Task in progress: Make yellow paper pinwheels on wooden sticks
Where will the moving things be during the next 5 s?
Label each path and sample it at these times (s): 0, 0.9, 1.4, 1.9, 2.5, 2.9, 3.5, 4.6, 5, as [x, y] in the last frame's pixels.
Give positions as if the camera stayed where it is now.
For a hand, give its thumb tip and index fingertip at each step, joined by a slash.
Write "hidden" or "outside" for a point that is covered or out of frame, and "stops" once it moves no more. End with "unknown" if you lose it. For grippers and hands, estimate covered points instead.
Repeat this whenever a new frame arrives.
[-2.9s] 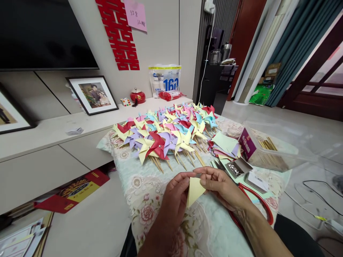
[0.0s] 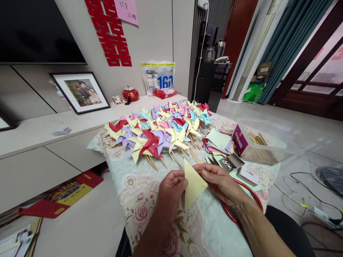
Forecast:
yellow pinwheel paper: [193, 183] [195, 185] [197, 185] [199, 187] [200, 179] [198, 181] [193, 184] [198, 173] [199, 169]
left hand: [190, 180]/[186, 175] [193, 180]/[189, 176] [194, 181]/[189, 178] [195, 181]/[190, 175] [204, 192]/[186, 165] [193, 180]/[185, 167] [194, 182]/[188, 172] [200, 168]/[200, 162] [199, 168]/[199, 164]
right hand: [200, 172]/[192, 169] [202, 177]/[192, 171] [202, 177]/[194, 170] [197, 186]/[190, 167] [201, 180]/[193, 162] [198, 179]/[191, 166] [195, 176]/[193, 163] [204, 170]/[197, 157] [205, 165]/[204, 151]

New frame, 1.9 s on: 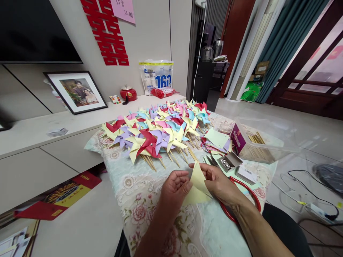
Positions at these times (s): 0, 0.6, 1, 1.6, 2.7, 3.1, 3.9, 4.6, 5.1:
yellow pinwheel paper: [197, 186] [199, 178] [196, 180] [191, 183] [196, 173] [197, 169] [196, 173] [183, 163] [185, 163]
left hand: [193, 181]/[188, 175] [202, 191]/[184, 164] [191, 179]/[183, 166] [192, 182]/[186, 172] [198, 168]/[198, 161] [197, 167]/[197, 163] [198, 170]/[197, 165] [185, 161]/[184, 157] [187, 163]/[187, 158]
right hand: [195, 185]/[188, 167] [199, 179]/[191, 162] [197, 179]/[189, 166] [193, 176]/[191, 162] [202, 169]/[196, 156] [203, 165]/[202, 151] [203, 164]/[203, 149] [192, 179]/[187, 179] [191, 177]/[188, 182]

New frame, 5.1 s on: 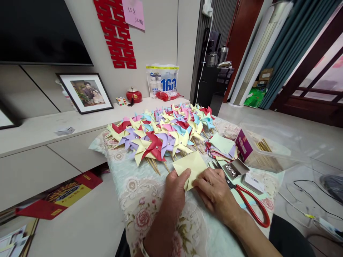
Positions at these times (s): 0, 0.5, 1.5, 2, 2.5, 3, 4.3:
yellow pinwheel paper: [191, 168] [192, 167] [195, 169] [196, 169] [196, 170] [195, 177] [202, 181]
left hand: [193, 169]/[193, 163] [194, 170]/[195, 166] [199, 174]/[199, 170] [198, 174]/[199, 171] [200, 176]/[199, 172] [194, 180]/[197, 175] [200, 178]/[196, 172]
right hand: [197, 184]/[194, 188] [200, 181]/[197, 188] [202, 177]/[205, 186] [202, 176]/[206, 186] [203, 176]/[205, 186] [215, 169]/[214, 156] [205, 184]/[202, 157]

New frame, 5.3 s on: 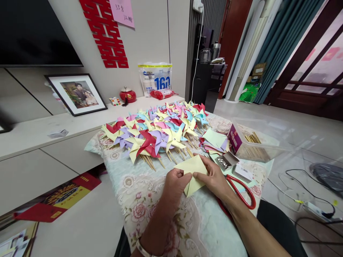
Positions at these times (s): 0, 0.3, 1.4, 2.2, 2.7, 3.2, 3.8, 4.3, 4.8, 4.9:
yellow pinwheel paper: [192, 173] [187, 170] [185, 168] [185, 168] [185, 169] [185, 169] [192, 182] [195, 187] [196, 187] [196, 184]
left hand: [194, 174]/[192, 173] [188, 170]/[187, 169] [190, 172]/[188, 173] [192, 173]/[191, 172] [191, 174]/[188, 177] [190, 174]/[188, 177] [187, 186]/[190, 185] [187, 188]/[184, 187] [188, 186]/[187, 183] [191, 181]/[190, 177]
right hand: [194, 172]/[193, 154] [201, 170]/[199, 162] [195, 176]/[194, 181] [196, 174]/[196, 179] [195, 174]/[196, 180] [194, 175]/[194, 180] [199, 172]/[193, 156] [194, 188]/[188, 159] [198, 187]/[187, 159] [198, 183]/[190, 156]

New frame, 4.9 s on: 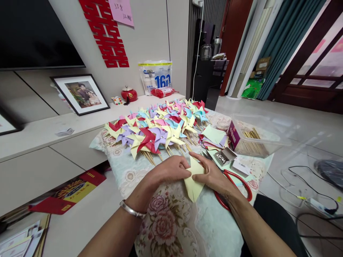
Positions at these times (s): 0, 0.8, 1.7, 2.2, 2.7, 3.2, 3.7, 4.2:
yellow pinwheel paper: [193, 178] [193, 170] [182, 163] [184, 164] [185, 165] [185, 166] [185, 167] [188, 170]
left hand: [188, 175]/[188, 171] [195, 170]/[195, 169] [183, 165]/[184, 168] [186, 168]/[185, 170] [186, 168]/[183, 169] [187, 169]/[184, 170] [186, 170]/[185, 172] [187, 171]/[190, 172]
right hand: [195, 177]/[188, 152] [193, 169]/[193, 149] [188, 177]/[186, 181] [191, 170]/[191, 176] [192, 170]/[193, 175] [193, 171]/[193, 176] [192, 171]/[192, 176] [201, 165]/[200, 153]

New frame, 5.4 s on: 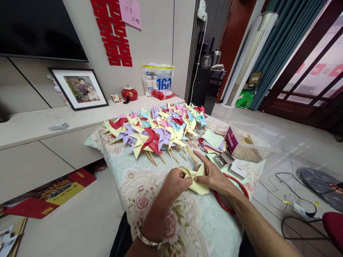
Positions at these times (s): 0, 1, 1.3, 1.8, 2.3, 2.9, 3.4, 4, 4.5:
yellow pinwheel paper: [196, 180] [191, 166] [193, 166] [189, 168] [187, 169] [186, 167] [187, 167] stops
left hand: [192, 181]/[193, 181] [193, 167]/[196, 164] [194, 166]/[194, 164] [190, 165]/[192, 165] [186, 165]/[187, 166] [189, 168]/[189, 172] stops

